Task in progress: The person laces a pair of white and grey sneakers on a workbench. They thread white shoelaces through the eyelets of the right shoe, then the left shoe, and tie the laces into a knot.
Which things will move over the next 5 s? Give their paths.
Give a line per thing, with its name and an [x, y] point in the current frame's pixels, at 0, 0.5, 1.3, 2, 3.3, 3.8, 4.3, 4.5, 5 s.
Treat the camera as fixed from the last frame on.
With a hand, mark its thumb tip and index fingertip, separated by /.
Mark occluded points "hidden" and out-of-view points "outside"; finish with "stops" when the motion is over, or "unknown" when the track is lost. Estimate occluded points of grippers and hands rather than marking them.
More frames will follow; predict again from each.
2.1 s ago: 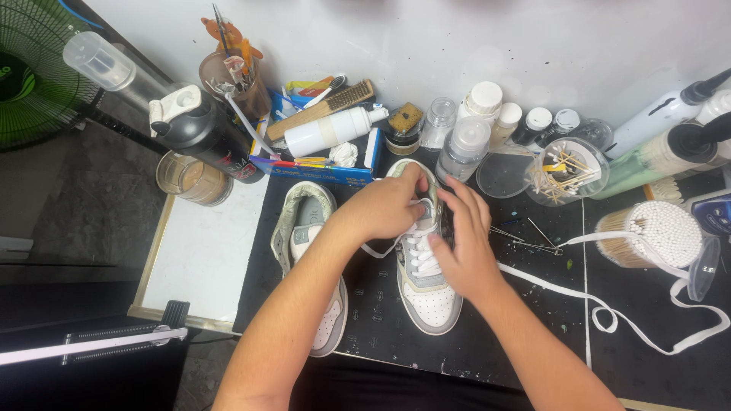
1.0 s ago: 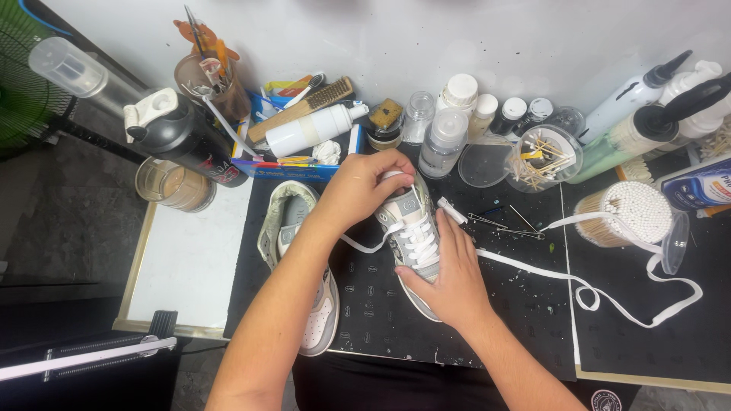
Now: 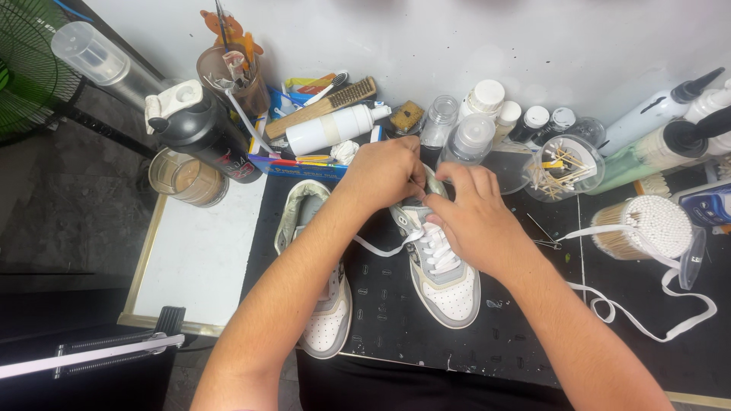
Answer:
white and grey sneaker, fully laced: [436, 251] [442, 257] [430, 251] [435, 257] [440, 253] [437, 251] [432, 249] [433, 248] [422, 256]
left hand: [417, 199]/[414, 189] [407, 212]/[412, 211] [379, 167]/[372, 174] [428, 175]/[436, 170] [418, 189]/[423, 188] [430, 180]/[434, 168] [400, 192]/[401, 185] [392, 204]/[389, 176] [437, 324]/[387, 254]
right hand: [430, 223]/[429, 206] [426, 231]/[426, 215] [426, 214]/[422, 206] [431, 228]/[422, 213] [418, 220]/[422, 202] [455, 181]/[445, 162] [431, 208]/[422, 174] [423, 215]/[417, 197] [408, 216]/[412, 206]

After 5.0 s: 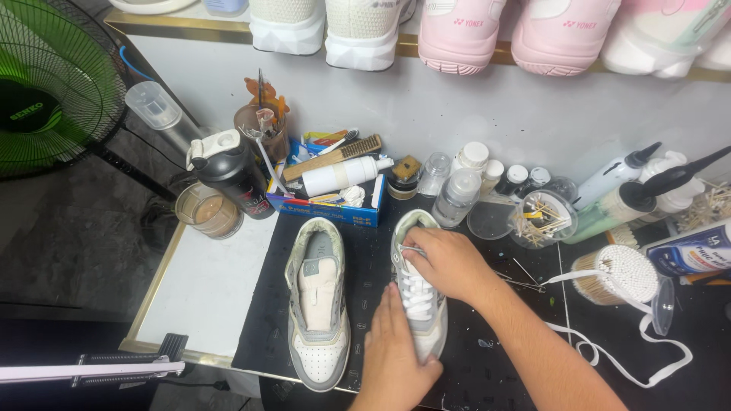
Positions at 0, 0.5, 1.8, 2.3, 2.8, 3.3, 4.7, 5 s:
white and grey sneaker, fully laced: [418, 285] [428, 301] [354, 292] [256, 297] [274, 299] [272, 293] [291, 287] [291, 287]
white and grey sneaker with bare tongue: [318, 304] [318, 304] [247, 314] [353, 301] [419, 301] [412, 293] [405, 284] [405, 284]
white shoelace: [417, 288] [417, 288] [342, 290] [249, 291] [275, 293] stops
white shoelace: [626, 368] [626, 368] [626, 368] [626, 368] [626, 368] [626, 368] [595, 342] [596, 347]
left hand: [431, 361]/[387, 290] [408, 362]/[392, 283] [257, 328]/[236, 329] [355, 336]/[334, 330] [436, 334]/[426, 319] [324, 292]/[289, 239] [484, 331]/[487, 303] [495, 346]/[497, 341]
right hand: [407, 254]/[410, 246] [435, 264]/[441, 253] [418, 297]/[420, 269] [352, 296]/[348, 271] [437, 311]/[446, 262] [429, 273]/[442, 248] [590, 276]/[589, 268] [594, 278]/[590, 269]

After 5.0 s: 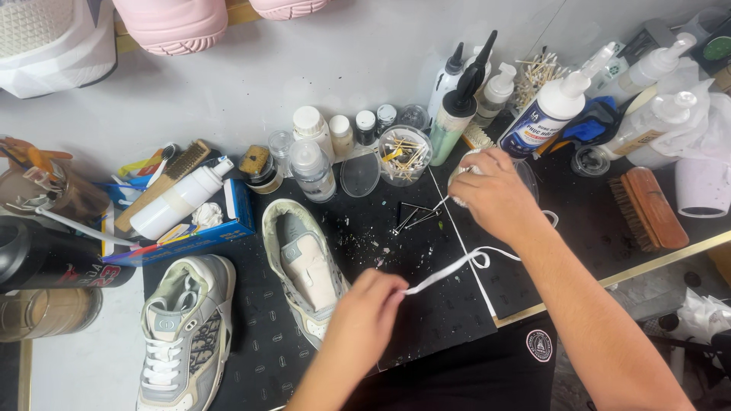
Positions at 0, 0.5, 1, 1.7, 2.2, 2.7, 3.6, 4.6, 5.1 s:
white and grey sneaker with bare tongue: [305, 272] [305, 272] [319, 271] [322, 269] [319, 262] [314, 266] [311, 277] [305, 278] [305, 278]
white shoelace: [477, 257] [359, 345] [350, 352] [342, 358] [330, 358] [338, 354] [354, 359] [371, 345] [374, 351]
left hand: [396, 299]/[397, 293] [188, 312]/[191, 297] [289, 316]/[287, 311] [287, 311]/[293, 294] [287, 314]/[282, 302] [296, 311]/[280, 309] [310, 312]/[291, 292] [275, 261]/[274, 246] [250, 270]/[191, 243]
right hand: [459, 195]/[453, 189] [368, 249]/[363, 240] [313, 315]/[305, 302] [316, 308]/[307, 301] [316, 295]/[305, 292] [312, 300]/[303, 296] [314, 302]/[304, 294] [359, 261]/[350, 231] [426, 227]/[426, 217]

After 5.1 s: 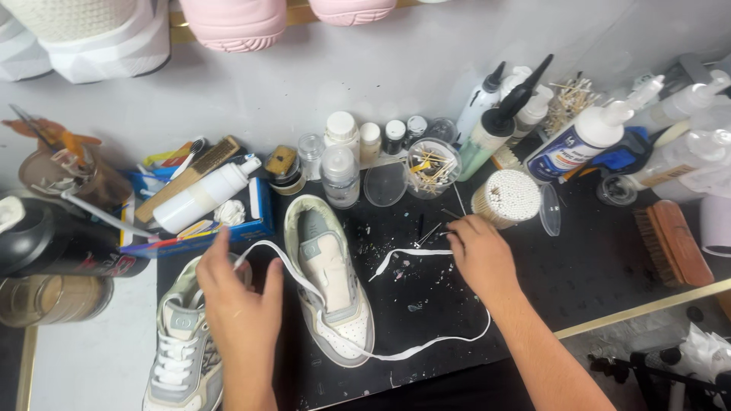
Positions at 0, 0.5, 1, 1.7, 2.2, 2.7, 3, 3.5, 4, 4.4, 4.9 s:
white shoelace: [388, 356] [400, 354] [408, 342] [411, 348] [410, 346] [400, 354] [314, 297] [320, 308] [326, 314] [319, 321] [323, 314]
left hand: [274, 264]/[219, 232] [302, 294]/[315, 272] [317, 299]/[318, 283] [356, 292]/[351, 279] [355, 287]/[351, 281] [330, 283]/[328, 282] [158, 242]/[162, 244] [264, 292]/[264, 292] [299, 332]/[300, 326] [296, 324]/[295, 318] [284, 289]/[282, 277]
right hand: [449, 236]/[450, 225] [384, 271]/[384, 264] [385, 281]/[377, 264] [375, 286]/[378, 279] [371, 282]/[372, 273] [365, 298]/[353, 270] [361, 295]/[350, 271] [328, 297]/[315, 279] [346, 288]/[321, 284] [319, 304]/[301, 293] [304, 284]/[299, 274]

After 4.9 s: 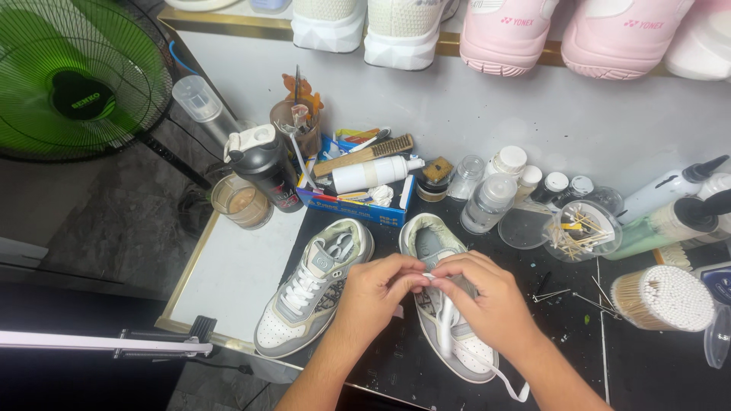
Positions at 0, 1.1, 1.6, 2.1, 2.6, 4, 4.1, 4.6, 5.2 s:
white shoelace: [447, 320] [486, 317] [450, 260] [447, 266] [457, 272] [439, 241] [440, 248] [445, 252] [429, 227]
left hand: [420, 282]/[420, 271] [447, 270]/[454, 257] [409, 176]/[404, 152] [419, 193]/[418, 183] [425, 202]/[425, 190] [423, 213]/[402, 190] [429, 229]/[423, 229] [448, 256]/[442, 254] [421, 182]/[420, 188]
right hand: [440, 286]/[438, 275] [460, 269]/[452, 261] [446, 236]/[424, 242] [439, 198]/[417, 212] [433, 211]/[429, 213] [446, 209]/[437, 216] [447, 213]/[439, 216] [438, 217]/[425, 214] [430, 238]/[425, 247]

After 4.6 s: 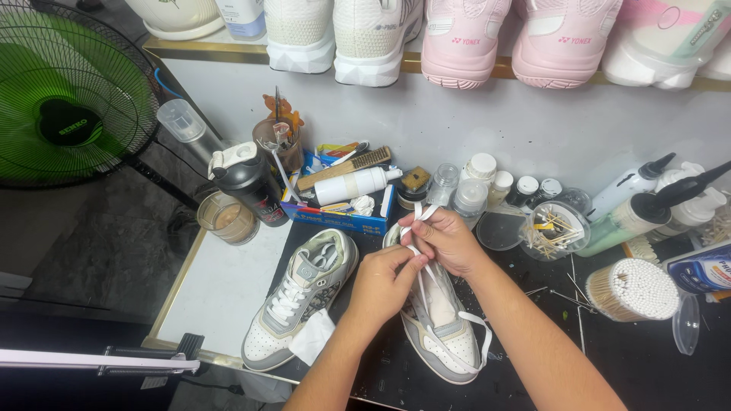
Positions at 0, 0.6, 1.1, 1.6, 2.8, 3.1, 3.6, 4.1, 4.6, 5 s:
white and grey sneaker with bare tongue: [435, 306] [435, 306] [435, 306] [435, 306] [428, 299] [427, 299] [426, 299] [427, 300] [427, 300] [424, 295]
white shoelace: [423, 257] [407, 234] [427, 249] [439, 257] [432, 260] [431, 258] stops
left hand: [424, 260]/[420, 259] [396, 191]/[397, 198] [435, 260]/[423, 262] [435, 251]/[422, 257] [440, 252]/[425, 259] [438, 252]/[425, 255] [430, 243]/[420, 256] [425, 237]/[423, 249] [422, 230]/[426, 240] [433, 248]/[437, 251]
right hand: [416, 225]/[404, 223] [409, 245]/[405, 254] [432, 215]/[425, 212] [463, 306]/[460, 297] [457, 328]/[456, 313] [461, 315]/[464, 309] [460, 323]/[457, 314] [461, 327]/[460, 318] [459, 330]/[458, 317] [423, 327]/[434, 301]

